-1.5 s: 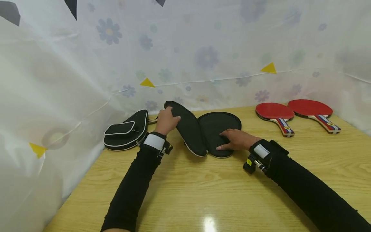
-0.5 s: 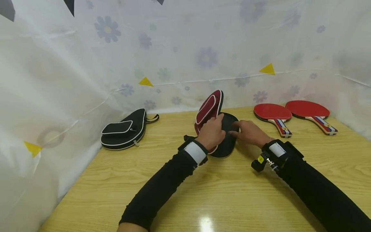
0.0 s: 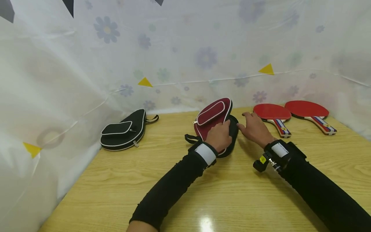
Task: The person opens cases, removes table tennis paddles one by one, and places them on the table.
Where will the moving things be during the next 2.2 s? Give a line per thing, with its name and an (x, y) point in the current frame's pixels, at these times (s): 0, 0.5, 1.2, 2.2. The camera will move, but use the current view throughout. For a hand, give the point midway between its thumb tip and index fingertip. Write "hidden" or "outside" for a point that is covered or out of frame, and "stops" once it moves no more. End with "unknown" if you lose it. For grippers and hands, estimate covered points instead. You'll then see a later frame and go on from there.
left hand: (232, 128) (235, 133) (227, 147) unknown
right hand: (242, 120) (242, 118) (234, 124) unknown

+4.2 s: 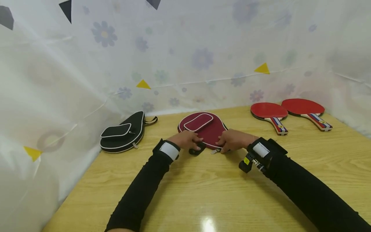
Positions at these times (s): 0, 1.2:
left hand: (204, 144) (196, 134)

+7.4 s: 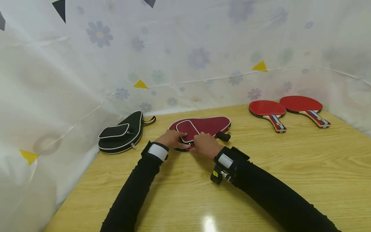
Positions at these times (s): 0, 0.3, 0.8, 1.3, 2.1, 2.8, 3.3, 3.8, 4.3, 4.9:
left hand: (190, 140) (186, 140) (185, 140) (188, 142) (191, 147) (188, 146) (183, 139) (187, 140) (189, 146) (191, 148)
right hand: (196, 149) (195, 148) (197, 148) (203, 147) (206, 146) (196, 142) (193, 146) (197, 144) (200, 142) (202, 142)

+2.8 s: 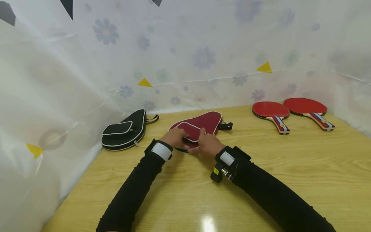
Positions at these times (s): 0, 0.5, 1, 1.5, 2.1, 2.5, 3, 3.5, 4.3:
left hand: (191, 145) (186, 139) (189, 140) (191, 146) (194, 147) (196, 147) (199, 147) (196, 147) (192, 144)
right hand: (198, 141) (196, 145) (199, 143) (202, 142) (205, 141) (207, 141) (209, 140) (210, 142) (205, 144)

